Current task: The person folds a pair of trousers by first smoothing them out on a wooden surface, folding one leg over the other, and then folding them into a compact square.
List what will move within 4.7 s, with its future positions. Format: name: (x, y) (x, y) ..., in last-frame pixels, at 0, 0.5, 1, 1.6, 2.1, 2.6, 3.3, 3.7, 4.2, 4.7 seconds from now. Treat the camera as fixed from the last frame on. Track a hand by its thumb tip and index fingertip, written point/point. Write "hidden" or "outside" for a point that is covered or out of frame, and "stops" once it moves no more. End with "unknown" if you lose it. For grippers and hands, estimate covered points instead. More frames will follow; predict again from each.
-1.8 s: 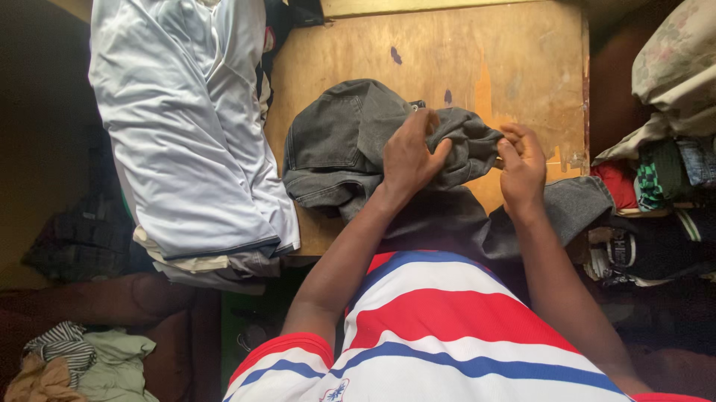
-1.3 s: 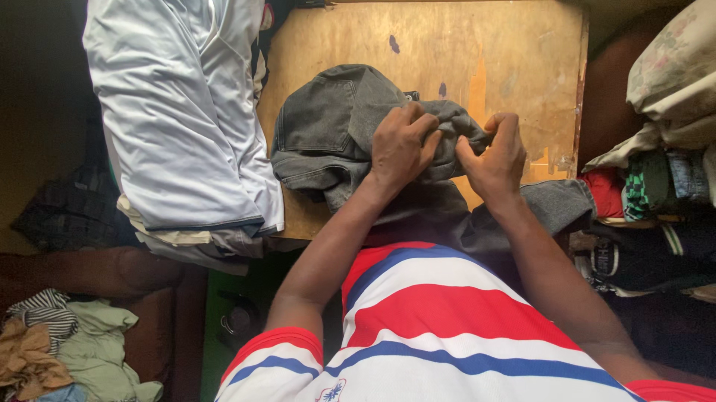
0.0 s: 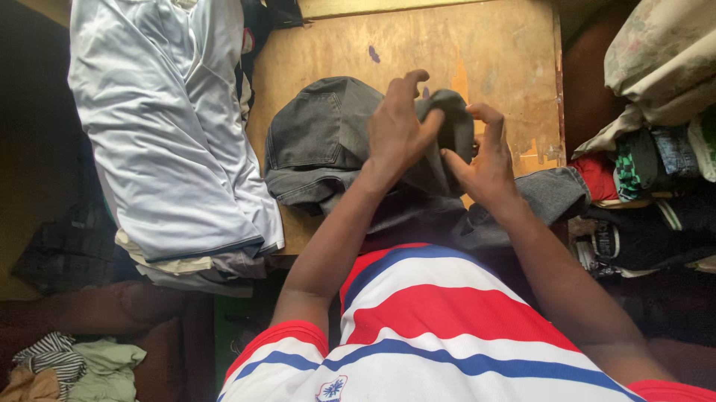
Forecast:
dark grey denim trousers: (358, 151) (352, 148) (351, 151) (388, 156) (384, 143) (396, 164) (385, 164) (386, 171) (382, 158) (390, 182)
left hand: (434, 111)/(423, 74) (416, 139)/(420, 96) (412, 131)/(424, 95) (363, 111)/(366, 126) (347, 96)/(330, 120) (402, 119)/(393, 117) (400, 106)/(404, 95) (434, 109)/(436, 105) (362, 57)/(365, 59) (418, 114)/(388, 136)
right hand: (446, 156)/(474, 108) (462, 128)/(483, 112) (430, 153)/(440, 150) (467, 117)/(469, 113) (549, 57)/(544, 57) (476, 114)/(486, 117) (457, 117)/(457, 115) (445, 125)/(448, 116) (428, 147)/(430, 143) (437, 125)/(436, 119)

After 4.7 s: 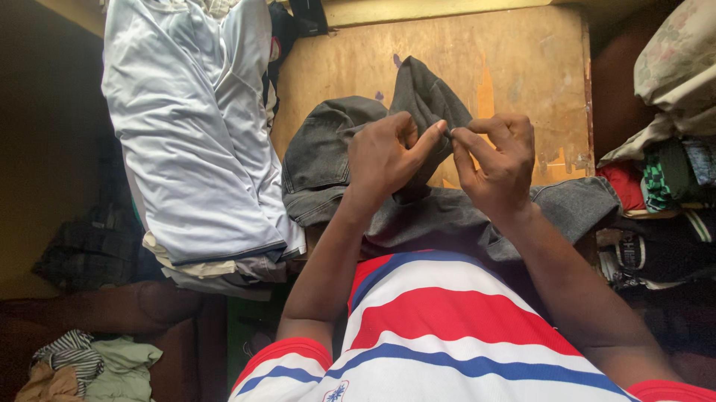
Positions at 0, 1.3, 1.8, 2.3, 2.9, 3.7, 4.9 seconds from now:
dark grey denim trousers: (408, 195) (392, 182) (425, 196) (429, 191) (379, 171) (407, 166) (402, 180)
left hand: (439, 129)/(408, 149) (369, 95)/(374, 37) (427, 161)/(409, 94) (433, 140)/(422, 137) (468, 140)/(454, 152) (381, 122)/(371, 142) (410, 100)/(405, 99)
right hand: (457, 140)/(456, 134) (429, 193)/(420, 188) (483, 127)/(471, 120) (452, 168)/(478, 158) (472, 178)/(482, 173) (629, 53)/(618, 73) (455, 171)/(456, 168)

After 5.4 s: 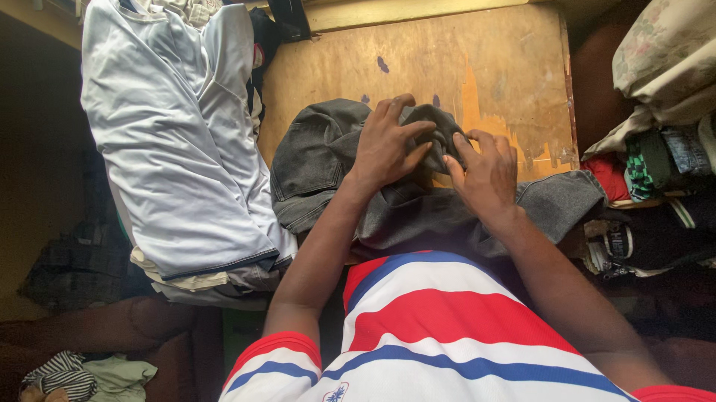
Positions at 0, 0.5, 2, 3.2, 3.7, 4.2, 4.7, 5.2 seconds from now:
dark grey denim trousers: (401, 192) (404, 183) (406, 186) (409, 186) (406, 175) (367, 169) (415, 189) (362, 164)
left hand: (427, 146)/(430, 129) (420, 123)/(418, 117) (457, 113)/(449, 115) (435, 109)/(438, 101) (403, 82)/(404, 81) (437, 104)/(412, 105) (436, 138)/(417, 146) (430, 141)/(418, 155)
right hand: (447, 160)/(456, 143) (470, 134)/(476, 130) (534, 79)/(531, 78) (457, 141)/(459, 134) (459, 159)/(460, 152) (460, 135)/(467, 128) (487, 115)/(483, 115) (502, 108)/(506, 107)

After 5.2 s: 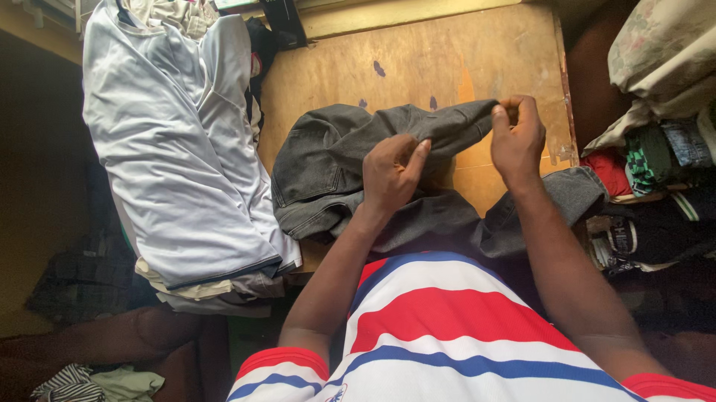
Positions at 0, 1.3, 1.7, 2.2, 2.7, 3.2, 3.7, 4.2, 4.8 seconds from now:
dark grey denim trousers: (360, 168) (407, 187) (412, 191) (415, 195) (397, 172) (372, 169) (397, 171) (398, 174) (365, 168)
left hand: (426, 142)/(415, 156) (436, 123)/(412, 146) (438, 119)/(427, 143) (437, 176)/(420, 130) (373, 127)/(371, 109) (451, 145)/(429, 110) (386, 125)/(390, 119) (392, 132)/(397, 120) (445, 133)/(431, 117)
right hand: (497, 108)/(501, 107) (460, 145)/(461, 144) (443, 155)/(453, 147) (494, 120)/(485, 118) (561, 109)/(560, 126) (483, 103)/(490, 98) (553, 98)/(553, 87) (496, 113)/(496, 100) (490, 79)/(480, 102)

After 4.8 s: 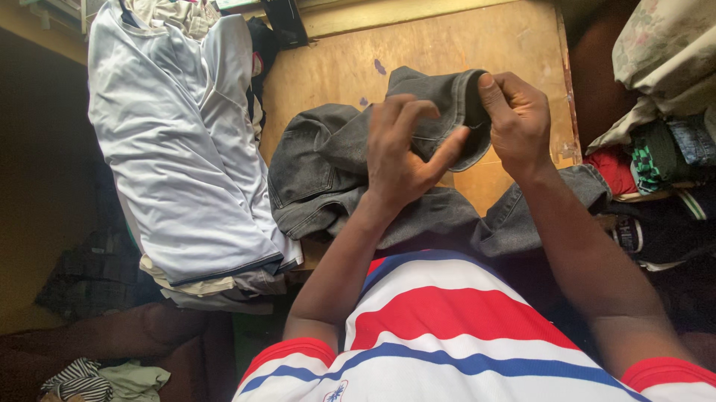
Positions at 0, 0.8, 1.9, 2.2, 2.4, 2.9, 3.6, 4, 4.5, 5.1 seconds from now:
dark grey denim trousers: (360, 170) (375, 160) (373, 168) (376, 159) (381, 161) (383, 165) (371, 190) (390, 190) (399, 198) (430, 202)
left hand: (440, 133)/(425, 117) (427, 197)/(430, 171) (335, 177)/(306, 190) (335, 156)/(309, 160) (340, 150)/(316, 147) (332, 179)/(333, 163) (318, 175)/(316, 180) (347, 189)/(351, 181) (311, 160)/(333, 151) (351, 161)/(368, 180)
right hand: (485, 78)/(476, 101) (463, 137)/(468, 118) (413, 184)/(422, 149) (408, 201)/(420, 171) (408, 209)/(422, 184) (438, 174)/(465, 192) (434, 229)/(423, 218) (440, 149)/(446, 161) (458, 172)/(448, 167) (500, 161)/(500, 155)

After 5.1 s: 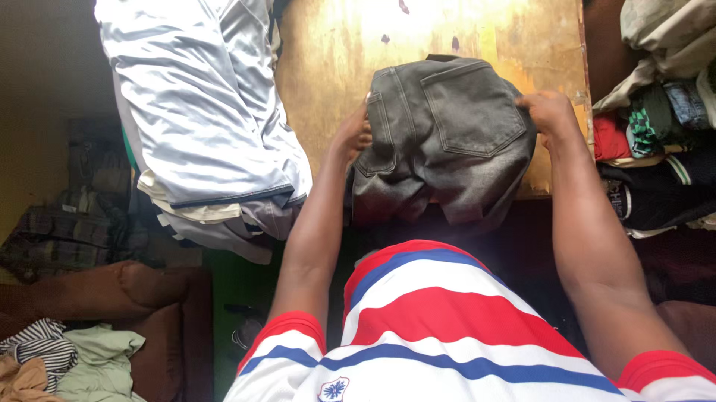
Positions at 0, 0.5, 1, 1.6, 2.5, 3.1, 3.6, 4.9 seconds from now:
dark grey denim trousers: (442, 145) (441, 129) (427, 129) (431, 136) (397, 140) (430, 140) (417, 170) (338, 159)
left hand: (365, 96)/(379, 121) (359, 84)/(381, 82) (347, 70)/(317, 74) (348, 111)/(331, 109) (410, 105)/(403, 98) (419, 138)/(430, 121) (378, 161)/(393, 136) (290, 139)/(283, 125)
right hand: (518, 104)/(519, 98) (522, 74)/(508, 75) (523, 89)/(517, 85) (514, 102)/(519, 108) (460, 118)/(456, 109) (459, 108)/(441, 104) (442, 117)/(424, 107) (395, 176)/(389, 165)

